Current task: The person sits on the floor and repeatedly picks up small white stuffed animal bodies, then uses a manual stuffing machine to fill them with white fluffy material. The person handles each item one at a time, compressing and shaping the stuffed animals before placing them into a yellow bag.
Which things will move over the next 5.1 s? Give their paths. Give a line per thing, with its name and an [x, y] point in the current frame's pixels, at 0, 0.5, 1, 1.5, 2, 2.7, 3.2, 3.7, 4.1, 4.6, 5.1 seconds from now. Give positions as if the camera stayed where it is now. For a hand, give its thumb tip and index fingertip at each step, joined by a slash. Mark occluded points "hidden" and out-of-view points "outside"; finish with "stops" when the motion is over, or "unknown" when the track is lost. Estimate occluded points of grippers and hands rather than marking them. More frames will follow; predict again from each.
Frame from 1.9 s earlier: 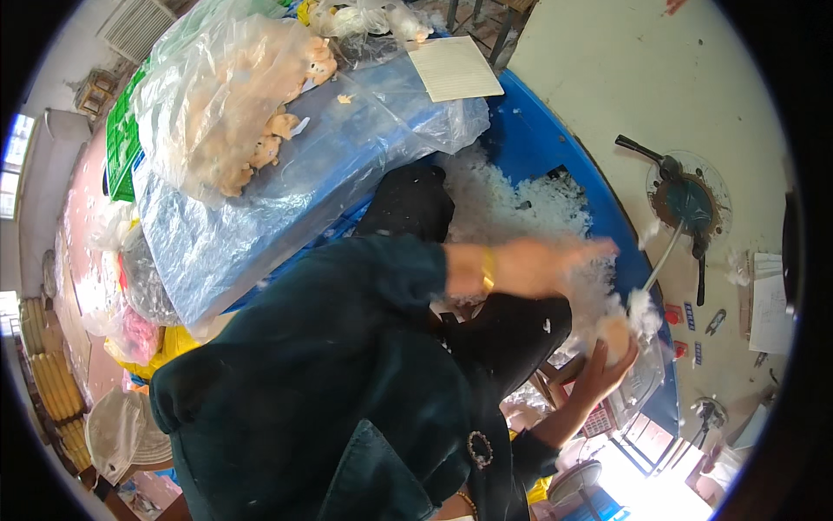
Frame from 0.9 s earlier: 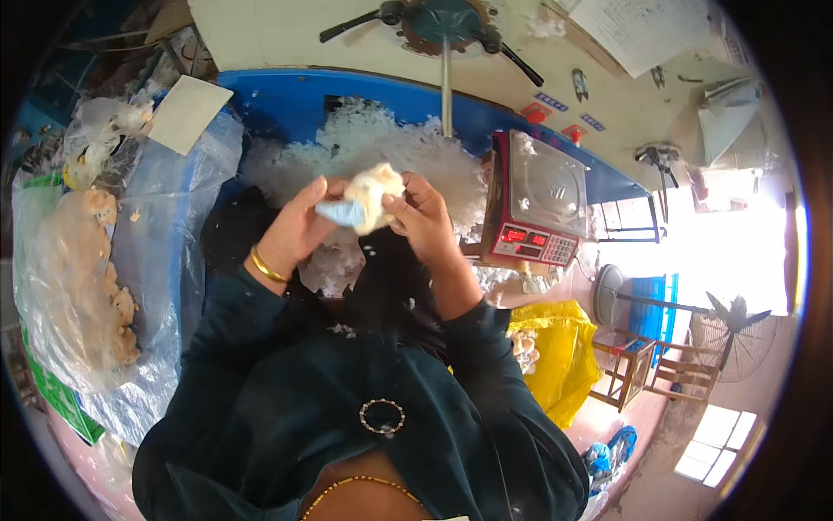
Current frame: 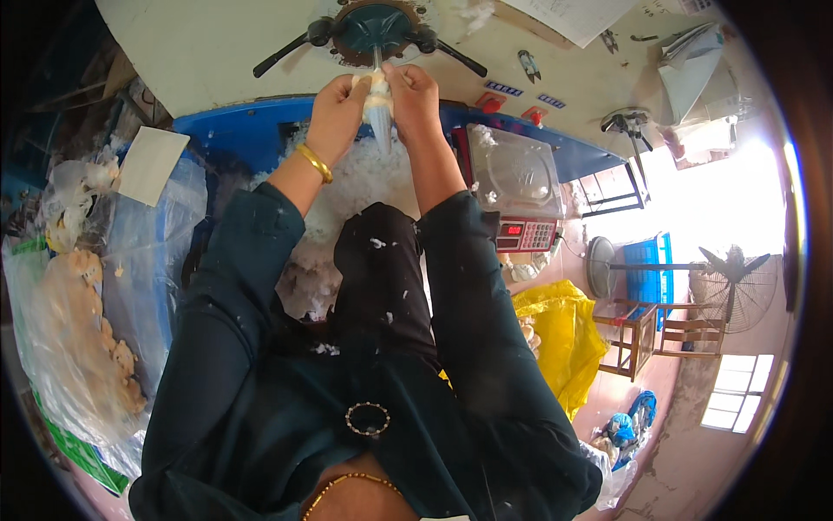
cream and tan plush toy head: [377, 99] [385, 138] [399, 149] [373, 139] [366, 149] hidden hidden hidden hidden hidden hidden
cream and tan plush toy head: hidden hidden hidden hidden hidden hidden hidden [103, 249] [106, 243] [226, 197] [356, 200]
cream and tan plush toy head: hidden hidden hidden hidden hidden hidden hidden hidden [107, 272] [241, 241] [313, 258]
cream and tan plush toy head: hidden hidden hidden hidden hidden hidden [112, 273] [133, 301] stops
left hand: [365, 84]/[372, 95] [407, 165]/[404, 114] [402, 174]/[406, 123] [371, 171]/[373, 121] [383, 181]/[392, 132] [99, 262]/[86, 279] [109, 260]/[101, 254] [117, 276]/[113, 271] [85, 250]/[82, 249] [211, 200]/[208, 193] [334, 200]/[335, 205]
right hand: [382, 68]/[383, 80] [398, 116]/[397, 120] [431, 112]/[403, 119] [345, 157]/[386, 113] [374, 165]/[405, 121] [543, 309]/[549, 304] [521, 305]/[524, 304] [494, 257]/[496, 249] [395, 232]/[391, 217] [241, 227]/[243, 199] [369, 185]/[373, 181]

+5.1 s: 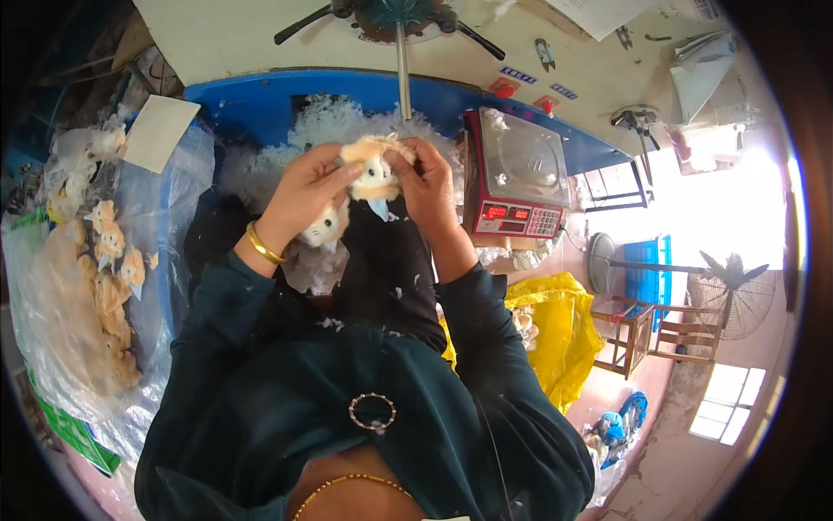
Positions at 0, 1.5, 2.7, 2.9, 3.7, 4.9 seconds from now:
cream and tan plush toy head: [372, 169] [344, 105] [354, 95] [374, 141] hidden hidden
cream and tan plush toy head: [325, 224] [350, 179] [338, 166] [361, 210] [383, 187] [403, 123]
left hand: [351, 167]/[352, 172] [368, 122]/[367, 84] [364, 121]/[369, 83] [383, 167]/[382, 106] [372, 174]/[377, 169] [409, 141]/[412, 90]
right hand: [387, 154]/[390, 151] [381, 86]/[389, 80] [339, 126]/[383, 86] [377, 175]/[409, 138] [394, 172]/[394, 168] [432, 96]/[420, 97]

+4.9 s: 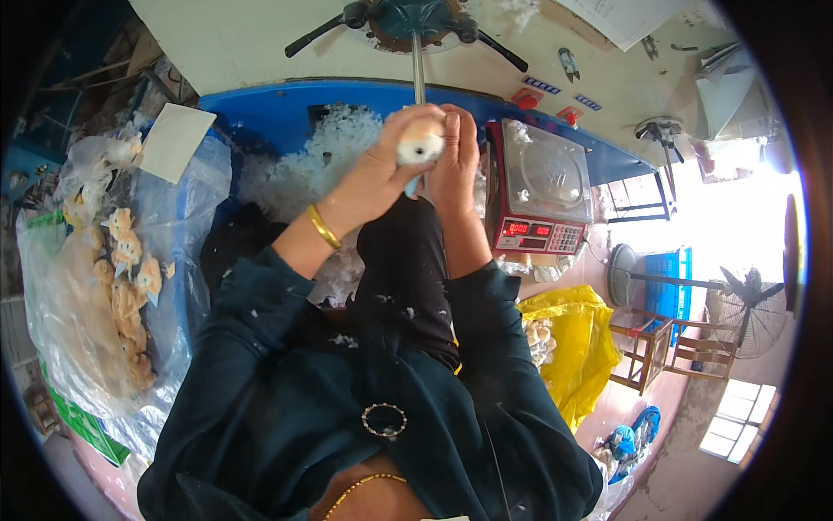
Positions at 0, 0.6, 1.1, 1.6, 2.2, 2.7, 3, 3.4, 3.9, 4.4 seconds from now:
cream and tan plush toy head: [419, 142] [420, 146] [429, 106] [442, 174] hidden hidden hidden hidden hidden hidden
cream and tan plush toy head: [148, 276] [148, 276] [148, 276] [148, 276] [196, 213] [360, 205] [416, 158] [413, 106] [418, 136] [434, 134]
left hand: [426, 161]/[428, 108] [428, 166]/[432, 116] [430, 145]/[439, 101] [419, 203]/[411, 131] [205, 225]/[190, 219] [356, 190]/[358, 183] [403, 139]/[408, 142] [408, 90]/[403, 83] [425, 155]/[424, 97] [441, 162]/[438, 109]
right hand: [449, 113]/[437, 113] [407, 154]/[439, 108] [407, 126]/[438, 89] [443, 183]/[465, 142] [425, 242]/[427, 231] [376, 191]/[381, 191] [441, 132]/[434, 146] [431, 78]/[433, 97] [441, 104]/[433, 109] [433, 129]/[441, 111]

